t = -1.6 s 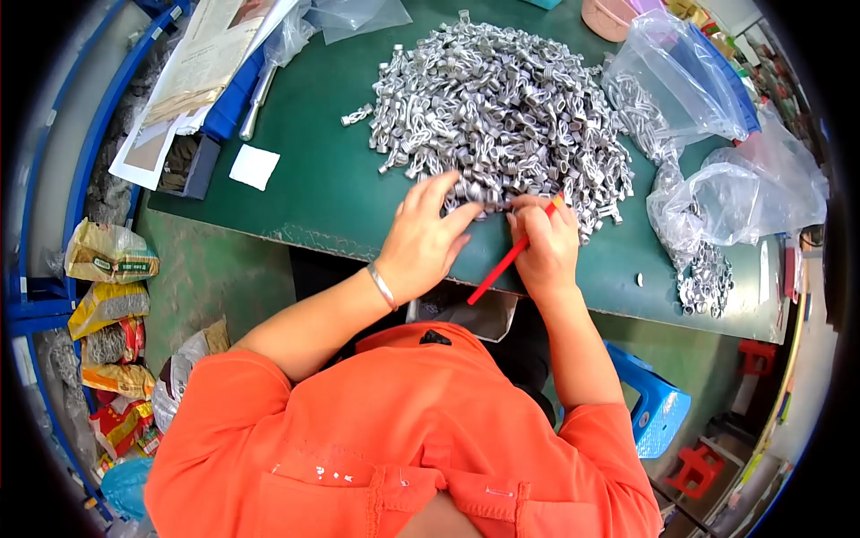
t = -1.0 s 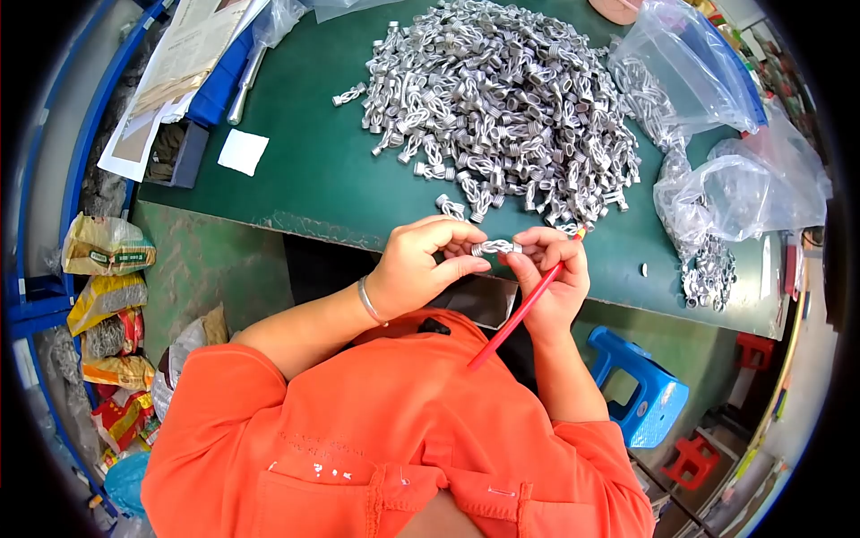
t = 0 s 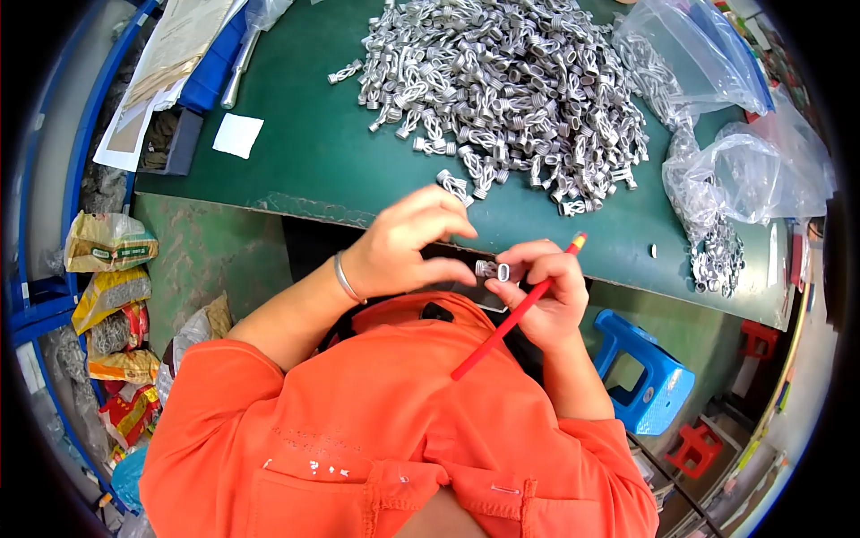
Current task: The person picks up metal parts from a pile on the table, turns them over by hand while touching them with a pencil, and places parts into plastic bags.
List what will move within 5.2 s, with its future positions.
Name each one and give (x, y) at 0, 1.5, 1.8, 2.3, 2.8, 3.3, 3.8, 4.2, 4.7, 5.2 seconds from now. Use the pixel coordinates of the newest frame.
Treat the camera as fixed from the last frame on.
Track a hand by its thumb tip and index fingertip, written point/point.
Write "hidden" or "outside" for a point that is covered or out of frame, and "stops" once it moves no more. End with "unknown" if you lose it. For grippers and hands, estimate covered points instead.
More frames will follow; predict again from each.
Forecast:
red pencil: (519, 311) (517, 285) (525, 303) (523, 299) (513, 275) (514, 284) (519, 290) (519, 284) (515, 293) (520, 297)
silver metal part: (453, 187) (453, 187) (453, 187) (453, 187) (471, 212) (484, 230) (493, 233) (495, 230) (497, 240) hidden
left hand: (470, 268)/(470, 233) (466, 247)/(473, 228) (463, 255)/(470, 236) (467, 247)/(465, 227) (448, 199)/(453, 194) (451, 209)/(464, 205) (460, 231)/(467, 212) (461, 231)/(467, 216) (465, 236)/(474, 227) (480, 187)/(479, 174)
right hand: (493, 285)/(536, 278) (491, 261)/(547, 254) (495, 265)/(549, 258) (503, 267)/(541, 262) (511, 228)/(527, 232) (501, 241)/(528, 239) (499, 256)/(544, 252) (501, 249)/(543, 249) (507, 248)/(533, 251) (506, 247)/(531, 258)

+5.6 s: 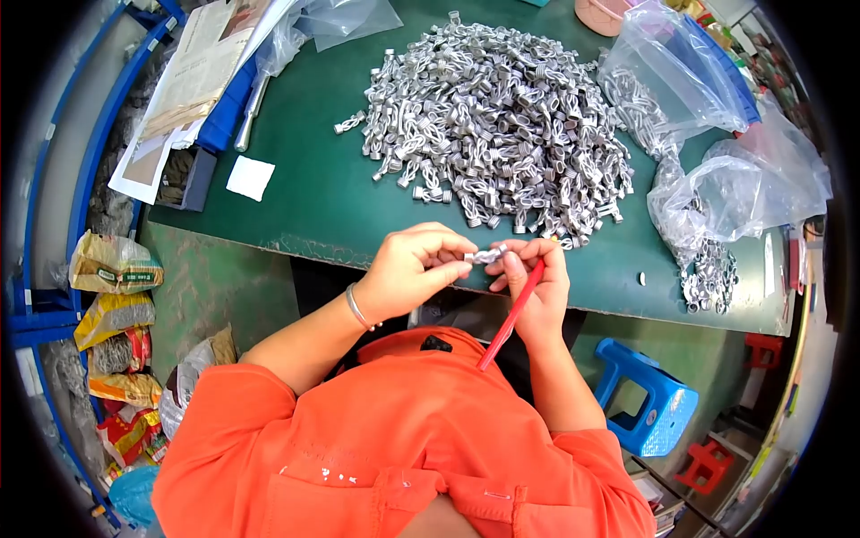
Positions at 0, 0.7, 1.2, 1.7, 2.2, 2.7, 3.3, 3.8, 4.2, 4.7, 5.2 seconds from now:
red pencil: (517, 308) (516, 329) (514, 325) (496, 301) (504, 305) (512, 323) (509, 310) (512, 330) (462, 270) (433, 242) (517, 294)
silver metal part: (485, 256) (492, 280) hidden hidden hidden hidden hidden hidden hidden hidden hidden
silver metal part: (431, 195) (431, 195) (431, 195) (431, 195) (431, 195) (431, 192) (476, 268) (469, 298) hidden hidden hidden
left hand: (463, 266)/(470, 253) (464, 287)/(464, 280) (472, 234)/(479, 212) (468, 255)/(472, 248) (466, 266)/(463, 247) (419, 203)/(412, 185) (455, 261)/(461, 256) (428, 246)/(442, 237) (395, 137)/(375, 105) (422, 208)/(388, 154) (452, 258)/(458, 206)
right hand: (503, 259)/(520, 260) (495, 290)/(532, 285) (502, 287)/(525, 285) (489, 262)/(499, 254) (495, 267)/(516, 265) (502, 278)/(519, 281) (499, 265)/(515, 261) (491, 306)/(517, 298) (454, 237)/(462, 222) (417, 226)/(421, 199) (507, 260)/(518, 256)

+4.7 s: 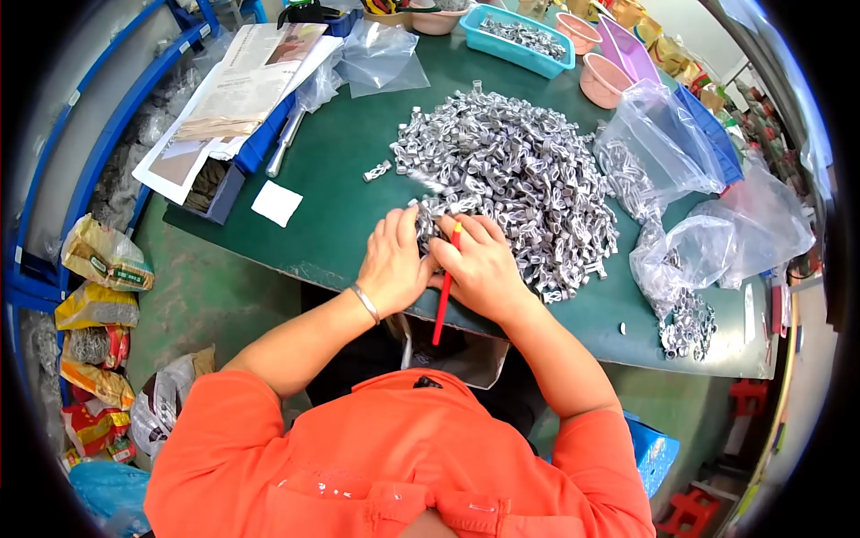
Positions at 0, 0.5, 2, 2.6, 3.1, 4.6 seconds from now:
red pencil: (446, 284) (513, 335) (510, 376) (495, 377) (491, 365) (498, 371)
silver metal part: hidden hidden hidden (469, 310) (472, 332) hidden
left hand: (436, 255)/(414, 204) (457, 301)/(470, 255) (478, 348)/(480, 321) (444, 336)/(447, 331) (455, 333)/(459, 324) (454, 340)/(458, 325)
right hand: (434, 268)/(441, 246) (506, 306)/(517, 302) (501, 349)/(527, 349) (484, 350)/(508, 354) (478, 338)/(502, 350) (489, 335)/(509, 340)

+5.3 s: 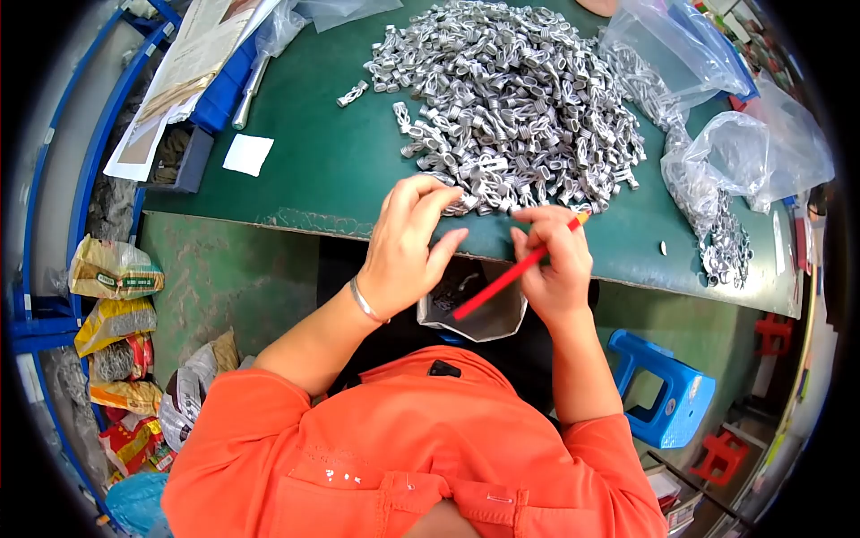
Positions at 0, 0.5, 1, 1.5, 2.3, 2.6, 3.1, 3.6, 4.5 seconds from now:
red pencil: (520, 269) (542, 279) (523, 296) (522, 240) (531, 296) (535, 304) (500, 265) (520, 294) (524, 282)
silver metal part: hidden (515, 209) (499, 252) hidden hidden hidden hidden hidden hidden
silver metal part: hidden hidden hidden hidden (494, 249) (488, 289) hidden hidden hidden
silver metal part: hidden hidden hidden hidden hidden hidden (470, 215) (485, 247) hidden
left hand: (454, 227)/(457, 196) (456, 220)/(458, 198) (481, 264)/(483, 239) (463, 261)/(465, 241) (466, 255)/(468, 233) (456, 280)/(471, 286) (444, 236)/(433, 204) (466, 266)/(468, 242) (451, 224)/(451, 222)
right hand: (518, 234)/(534, 238) (527, 226)/(551, 225) (504, 261)/(530, 272) (518, 209)/(537, 209) (516, 249)/(541, 250) (514, 258)/(544, 264) (483, 225)/(515, 229) (502, 251)/(531, 251) (512, 223)/(523, 221)

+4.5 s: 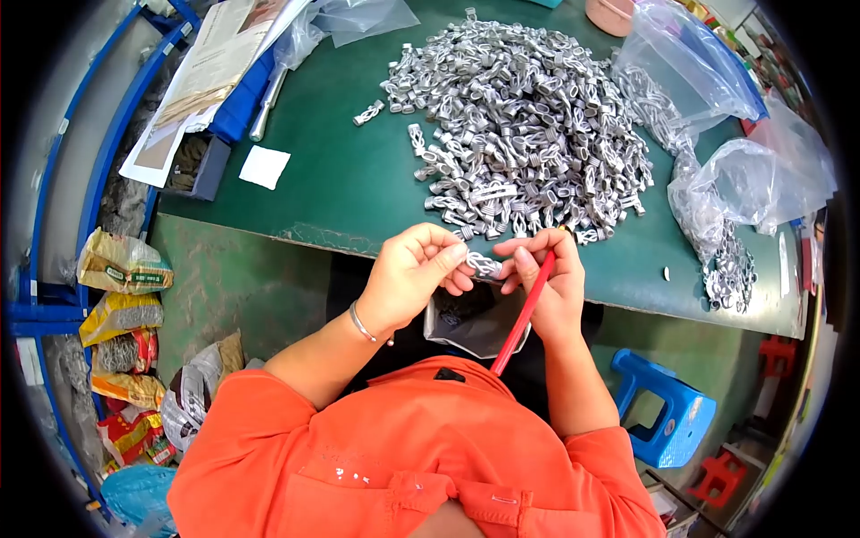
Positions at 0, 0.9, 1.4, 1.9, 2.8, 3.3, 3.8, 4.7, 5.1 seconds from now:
red pencil: (527, 307) (521, 322) (523, 321) (543, 291) (533, 325) (539, 269) (533, 317) (519, 261) (521, 313)
silver metal part: hidden (455, 239) (491, 274) hidden hidden hidden hidden hidden hidden
silver metal part: hidden (538, 232) (538, 232) (538, 232) (508, 290) hidden hidden hidden hidden
silver metal part: hidden (518, 227) (518, 227) (518, 227) (518, 227) (524, 225) (510, 279) hidden hidden
silver metal part: hidden hidden hidden hidden hidden hidden hidden (517, 219) (496, 264)
left hand: (460, 249)/(460, 246) (438, 250)/(438, 235) (466, 283)/(462, 255) (479, 295)/(487, 292) (490, 305)/(497, 286) (478, 292)/(487, 280) (487, 292)/(495, 272) (468, 274)/(476, 256) (478, 272)/(482, 246)
right hand: (518, 249)/(529, 247) (511, 281)/(530, 288) (511, 284)/(538, 283) (542, 261)/(560, 267) (515, 290)/(546, 300) (529, 241)/(547, 247) (514, 287)/(543, 296) (521, 228)/(531, 229) (501, 275)/(531, 287)

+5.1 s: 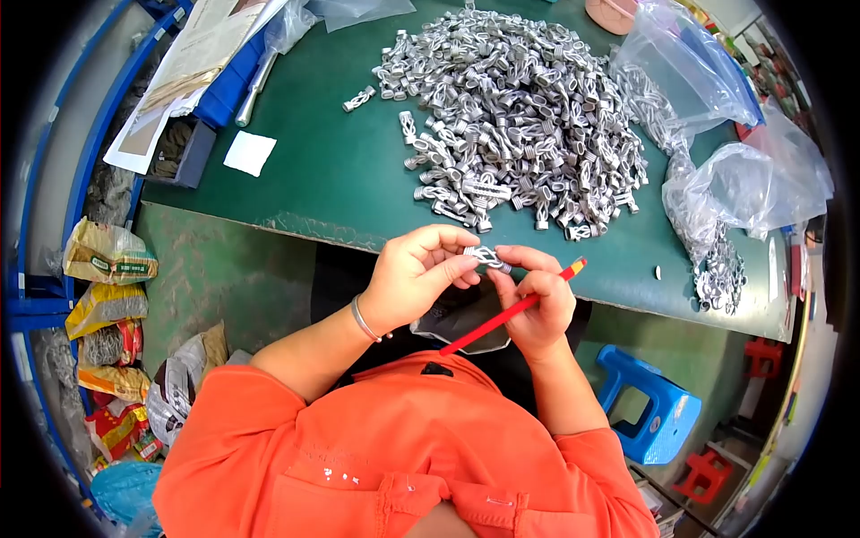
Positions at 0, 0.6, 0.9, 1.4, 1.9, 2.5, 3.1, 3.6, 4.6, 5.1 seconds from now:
red pencil: (513, 309) (526, 327) (541, 275) (565, 313) (556, 331) (530, 258) (577, 311) (512, 236) (530, 289) (524, 274)
silver metal part: (488, 258) (495, 279) hidden hidden hidden hidden hidden hidden hidden hidden
silver metal part: (542, 215) (542, 215) (542, 215) (544, 243) (534, 291) hidden hidden hidden hidden hidden
silver metal part: hidden hidden hidden (536, 210) (536, 210) (549, 208) (515, 262) hidden hidden hidden
ribbed silver metal part: (486, 190) (486, 190) (486, 190) hidden hidden hidden hidden hidden (494, 239) (517, 208)
left hand: (469, 266)/(474, 239) (473, 291)/(474, 275) (478, 295)/(476, 282) (492, 277)/(499, 243) (512, 302)/(520, 282) (468, 291)/(471, 279) (492, 268)/(502, 254) (448, 239)/(463, 227) (465, 245)/(478, 226) (471, 233)/(481, 222)
right hand: (492, 269)/(525, 283) (503, 289)/(535, 290) (539, 241)/(561, 246) (558, 258)/(577, 267) (530, 294)/(565, 306) (536, 223)/(556, 229) (534, 268)/(557, 261) (508, 204)/(524, 200) (497, 260)/(549, 259) (511, 229)/(546, 233)

